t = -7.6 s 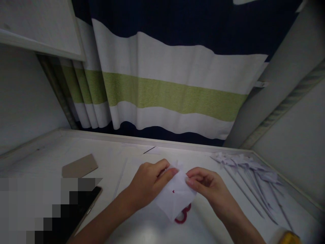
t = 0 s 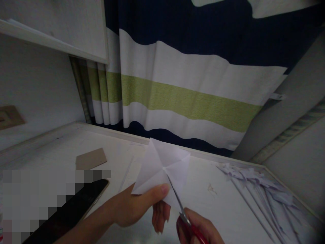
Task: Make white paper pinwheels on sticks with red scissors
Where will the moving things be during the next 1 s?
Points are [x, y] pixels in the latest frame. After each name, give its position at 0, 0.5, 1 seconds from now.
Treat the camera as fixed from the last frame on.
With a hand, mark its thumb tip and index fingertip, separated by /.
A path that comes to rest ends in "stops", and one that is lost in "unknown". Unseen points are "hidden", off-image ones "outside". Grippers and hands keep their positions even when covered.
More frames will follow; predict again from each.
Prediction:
white paper square: [164, 169] [167, 179] [193, 182]
left hand: [170, 184]/[161, 230] [161, 198]/[143, 220] [181, 230]/[163, 231]

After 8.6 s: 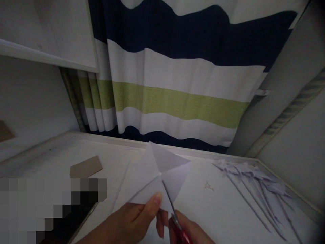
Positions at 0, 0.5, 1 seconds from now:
white paper square: [160, 176] [161, 176] [148, 162]
left hand: [161, 197]/[159, 239] [161, 201]/[160, 240] [150, 180]/[146, 219]

